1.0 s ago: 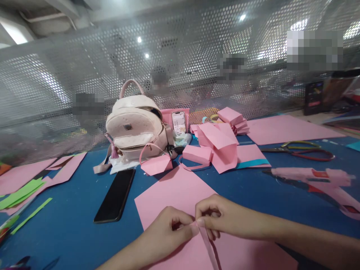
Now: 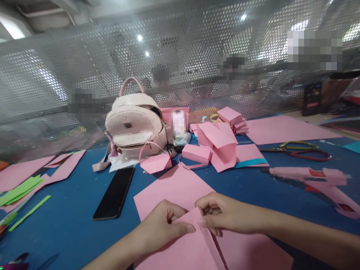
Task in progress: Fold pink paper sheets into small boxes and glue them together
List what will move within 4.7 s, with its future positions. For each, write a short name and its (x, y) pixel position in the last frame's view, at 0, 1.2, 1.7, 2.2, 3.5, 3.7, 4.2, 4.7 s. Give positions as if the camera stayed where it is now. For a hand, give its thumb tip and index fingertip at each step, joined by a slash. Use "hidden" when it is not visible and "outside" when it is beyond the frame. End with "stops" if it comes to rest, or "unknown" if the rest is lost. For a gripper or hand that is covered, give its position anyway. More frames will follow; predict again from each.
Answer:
pink paper sheet: (184, 250) (185, 242) (186, 234) (185, 233) (186, 234) (187, 234) (186, 233) (188, 229)
left hand: (197, 228)/(174, 231) (188, 221)/(173, 225) (184, 208)/(163, 219) (184, 207)/(162, 219) (182, 205)/(162, 218) (181, 203)/(163, 218) (180, 202)/(163, 216) (179, 199)/(163, 214)
right hand: (196, 227)/(210, 226) (194, 207)/(206, 213) (195, 204)/(216, 211) (196, 204)/(216, 212) (196, 203)/(212, 212) (197, 205)/(214, 211) (198, 200)/(216, 208) (200, 202)/(218, 207)

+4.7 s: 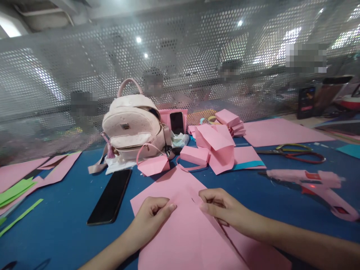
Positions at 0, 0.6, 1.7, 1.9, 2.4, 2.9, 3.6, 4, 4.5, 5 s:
pink paper sheet: (186, 234) (188, 230) (194, 230) (194, 228) (194, 227) (195, 226) (182, 225) (197, 239) stops
narrow pink paper strip: hidden hidden hidden hidden (194, 181) (193, 184) (192, 189) (191, 187) (190, 190) (190, 190)
left hand: (177, 203)/(160, 218) (173, 196)/(157, 212) (170, 192)/(155, 208) (169, 190)/(155, 208) (166, 188)/(155, 205) (164, 186)/(154, 203) (162, 187)/(152, 201) (182, 228)/(195, 215) (178, 233)/(198, 218) (175, 233)/(198, 217)
right hand: (198, 206)/(216, 211) (199, 200)/(214, 209) (202, 195)/(216, 207) (204, 191)/(216, 204) (204, 189)/(214, 201) unknown

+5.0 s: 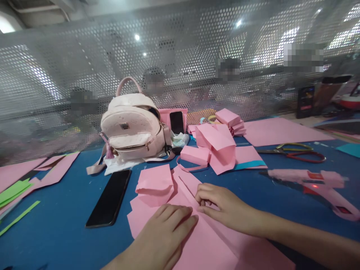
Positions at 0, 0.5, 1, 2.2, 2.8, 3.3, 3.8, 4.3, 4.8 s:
narrow pink paper strip: (191, 191) (190, 193) (190, 193) (192, 196) stops
right hand: (199, 205)/(204, 208) (200, 205)/(204, 209) (203, 207)/(204, 208) (207, 213)/(207, 212) (207, 213)/(208, 213) (207, 215)/(208, 214) (210, 216)/(208, 215) (208, 215)/(209, 214) (211, 222)/(209, 215)

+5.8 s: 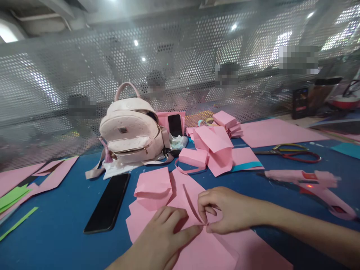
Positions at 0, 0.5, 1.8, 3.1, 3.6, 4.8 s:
pink paper sheet: (197, 245) (198, 244) (198, 246) (197, 248) (196, 249) (197, 254)
left hand: (174, 236)/(203, 226) (171, 239)/(203, 227) (173, 240)/(203, 227) (176, 241)/(204, 226) (176, 240)/(203, 227) (187, 258)/(207, 231)
right hand: (212, 230)/(207, 222) (207, 219)/(205, 220) (212, 221)/(207, 221) (211, 220)/(210, 218) (211, 224)/(208, 220) (213, 227)/(210, 224)

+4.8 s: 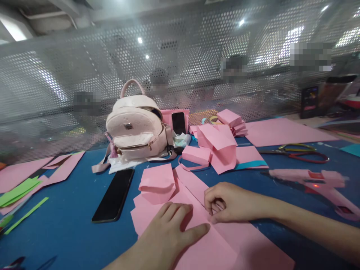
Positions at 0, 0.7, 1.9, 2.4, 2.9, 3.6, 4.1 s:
left hand: (189, 249)/(210, 225) (196, 254)/(211, 226) (201, 264)/(208, 226) (202, 265)/(209, 225) (201, 265)/(208, 225) (200, 259)/(209, 226) (200, 263)/(209, 225)

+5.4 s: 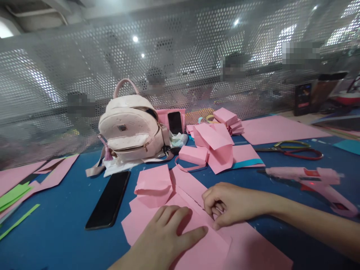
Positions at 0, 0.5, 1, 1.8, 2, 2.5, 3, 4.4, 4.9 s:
pink paper sheet: (195, 251) (195, 251) (195, 251) (195, 251) (195, 251) (193, 246) (170, 238) stops
small pink paper box with handle: (154, 184) (154, 184) (154, 184) (154, 184) (154, 184) (154, 184) (158, 186) (164, 187) (212, 237)
narrow pink paper strip: (197, 205) (197, 205) (197, 205) (197, 206) (197, 206) (198, 208) (195, 200) (274, 244) (249, 254)
left hand: (198, 267)/(207, 228) (198, 261)/(207, 227) (199, 268)/(207, 227) (197, 263)/(206, 227) (197, 262)/(206, 228) (189, 247)/(204, 223) (154, 185)/(161, 166) (146, 154)/(150, 152) (157, 189)/(159, 169)
right hand: (216, 230)/(215, 223) (220, 233)/(216, 224) (219, 231)/(218, 225) (221, 235)/(219, 227) (220, 234)/(219, 226) (214, 220)/(219, 218) (219, 213)/(211, 211) (305, 247)/(295, 257) (279, 254)/outside

